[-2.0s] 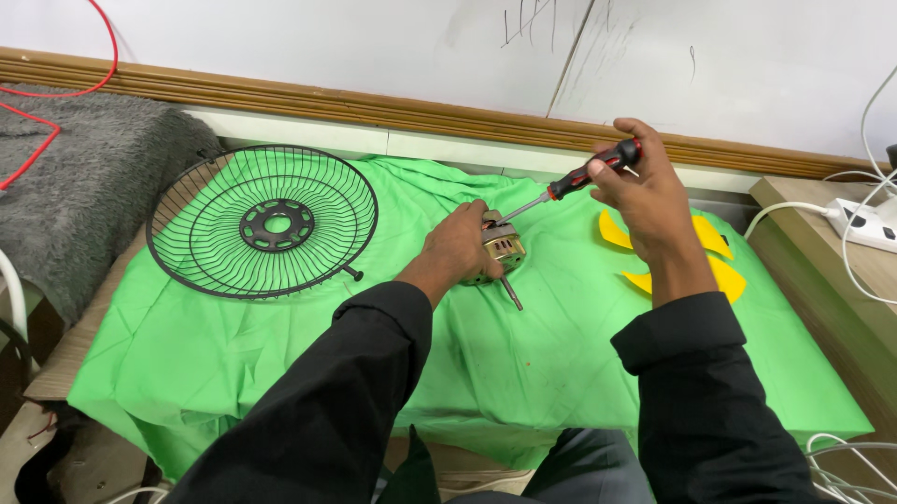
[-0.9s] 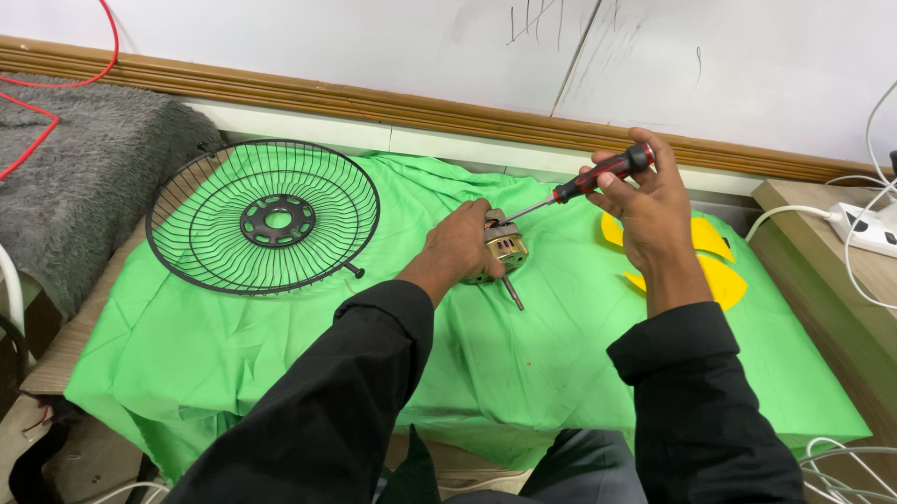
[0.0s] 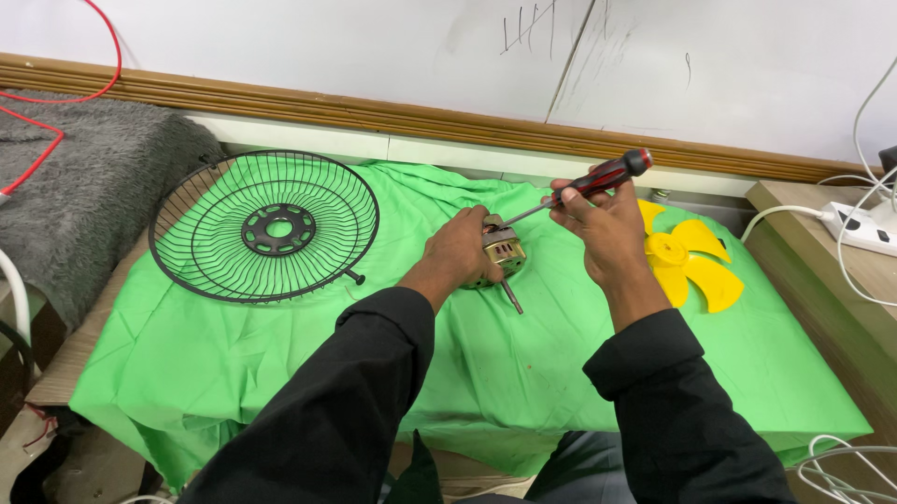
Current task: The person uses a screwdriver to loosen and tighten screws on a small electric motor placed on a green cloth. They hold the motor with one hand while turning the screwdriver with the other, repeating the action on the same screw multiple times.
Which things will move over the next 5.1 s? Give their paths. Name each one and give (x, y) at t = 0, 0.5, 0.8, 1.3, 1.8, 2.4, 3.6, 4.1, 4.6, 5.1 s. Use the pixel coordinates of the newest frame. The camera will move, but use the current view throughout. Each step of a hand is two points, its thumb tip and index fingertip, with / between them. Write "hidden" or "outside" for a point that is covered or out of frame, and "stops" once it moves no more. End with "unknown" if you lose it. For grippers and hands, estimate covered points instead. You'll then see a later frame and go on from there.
red and black screwdriver: (575, 190) (555, 182) (554, 184) (561, 181) (570, 170) (551, 180) stops
right hand: (566, 192)/(590, 167) (537, 189)/(571, 158) (541, 189)/(570, 156) (548, 184)/(578, 160) (556, 175)/(584, 151) (531, 188)/(552, 165) (554, 167)/(606, 111) (558, 167)/(599, 116) (566, 159)/(607, 120) (564, 155)/(596, 124)

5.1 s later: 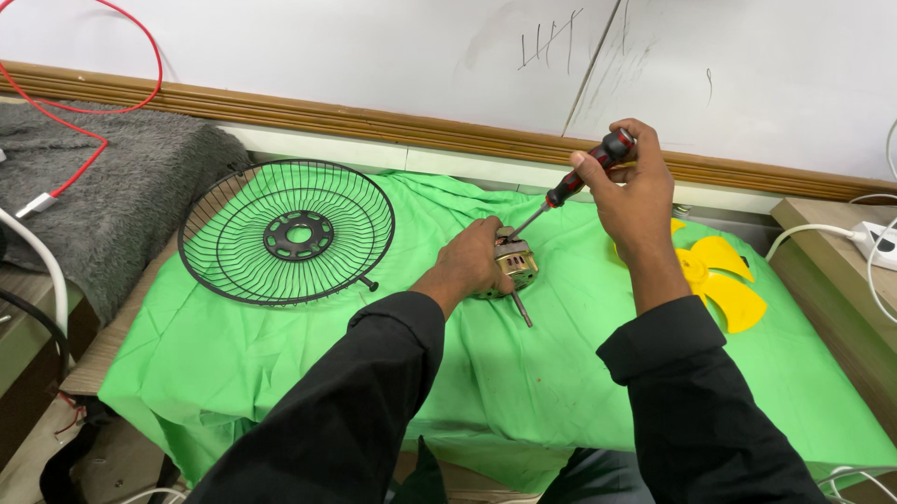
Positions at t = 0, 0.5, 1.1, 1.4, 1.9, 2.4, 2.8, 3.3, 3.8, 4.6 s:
right hand: (579, 164)/(612, 133) (580, 170)/(617, 129) (580, 173)/(605, 117) (573, 167)/(612, 121) (572, 179)/(614, 125) (571, 169)/(615, 124) (596, 166)/(627, 142) (591, 169)/(625, 137) (593, 177)/(635, 145) (582, 177)/(618, 149)

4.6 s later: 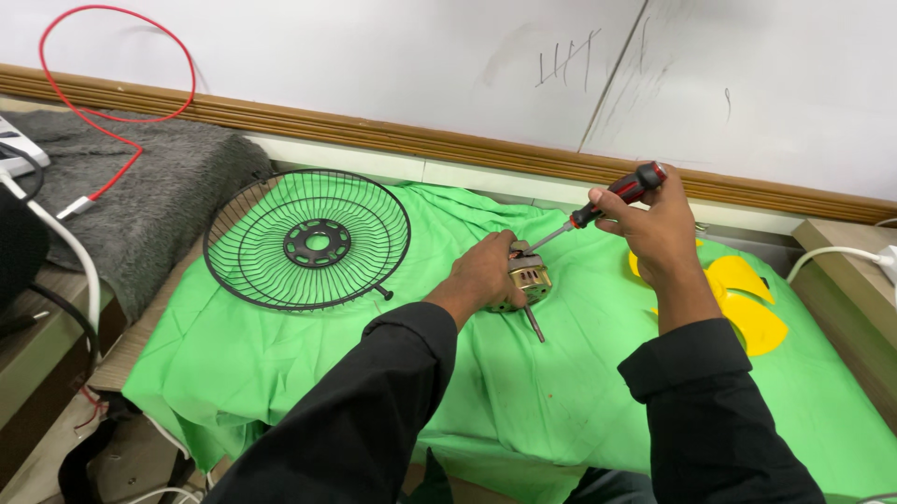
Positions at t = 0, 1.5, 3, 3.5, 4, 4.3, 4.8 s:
right hand: (596, 195)/(633, 167) (602, 188)/(634, 151) (595, 184)/(630, 144) (600, 187)/(635, 147) stops

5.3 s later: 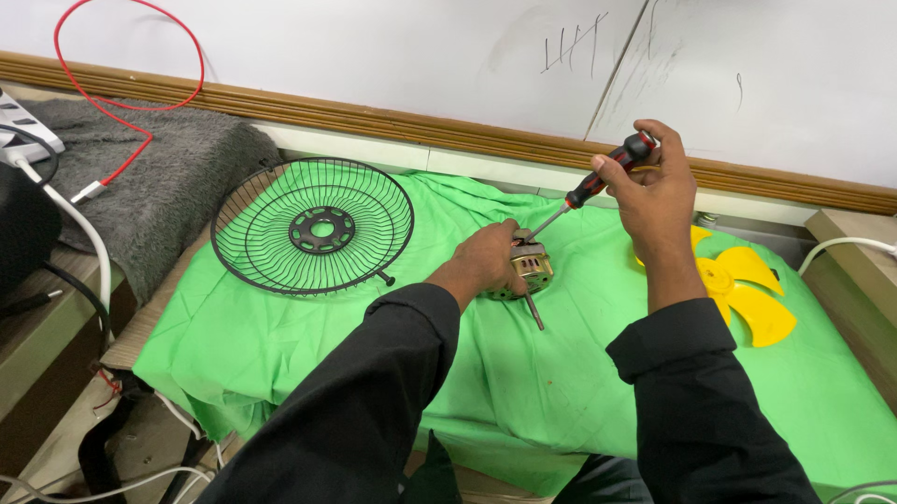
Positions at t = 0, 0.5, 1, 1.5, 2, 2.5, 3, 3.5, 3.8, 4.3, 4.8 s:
right hand: (600, 166)/(636, 128) (607, 170)/(643, 136) (609, 168)/(642, 123) (610, 181)/(644, 130) (603, 184)/(645, 130) (602, 187)/(655, 137) (592, 181)/(643, 134) (595, 178)/(634, 149) (596, 186)/(625, 148) (586, 182)/(599, 174) (559, 185)/(584, 169)

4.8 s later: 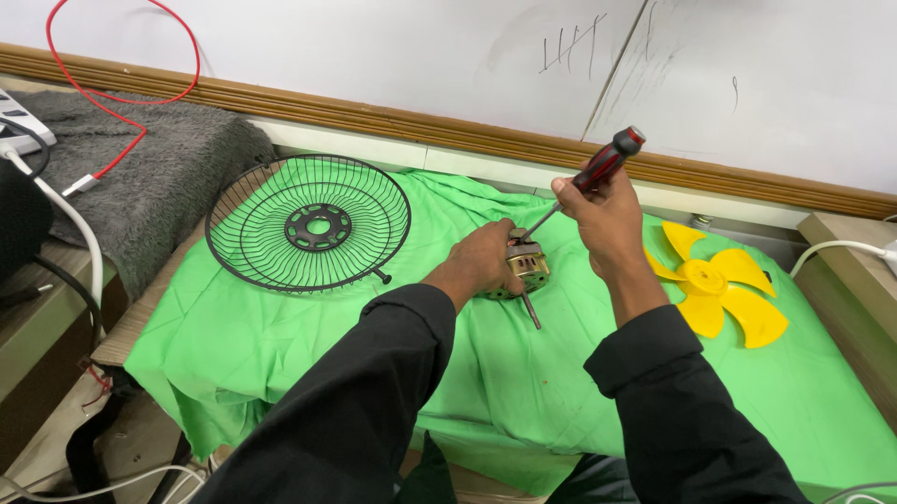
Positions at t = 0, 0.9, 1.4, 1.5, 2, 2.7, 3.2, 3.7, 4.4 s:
right hand: (557, 185)/(582, 169) (552, 187)/(572, 166) (563, 193)/(578, 165) (556, 188)/(576, 172) (552, 188)/(578, 175) (575, 199)/(587, 170) (564, 189)/(585, 190) (574, 188)/(609, 180) (581, 198)/(594, 160)

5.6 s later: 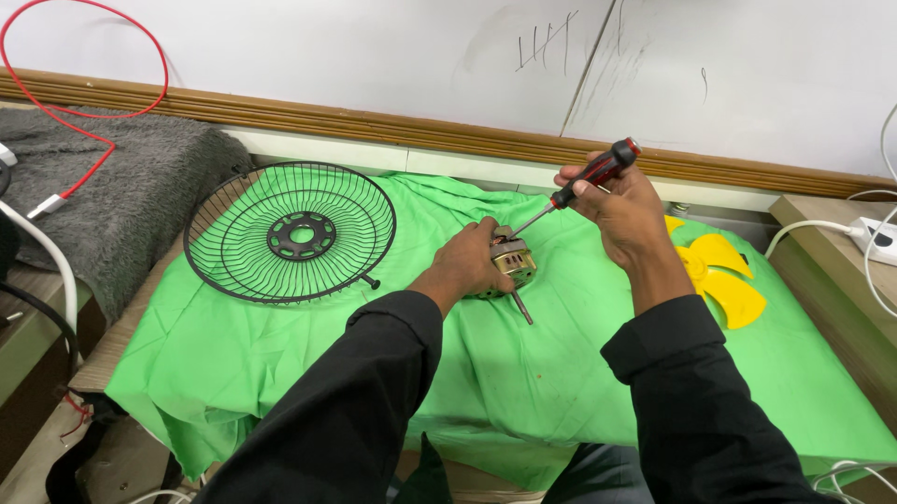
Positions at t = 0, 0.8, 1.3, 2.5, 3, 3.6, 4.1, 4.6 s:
red and black screwdriver: (570, 190) (571, 192) (572, 194) (619, 198) (550, 258) (554, 227) (518, 248) (524, 254)
right hand: (576, 182)/(592, 161) (561, 185)/(582, 176) (564, 187)/(587, 174) (615, 188)/(598, 201) (532, 255)/(543, 274) (552, 227)/(541, 233) (508, 252)/(519, 240) (500, 259)/(526, 240)

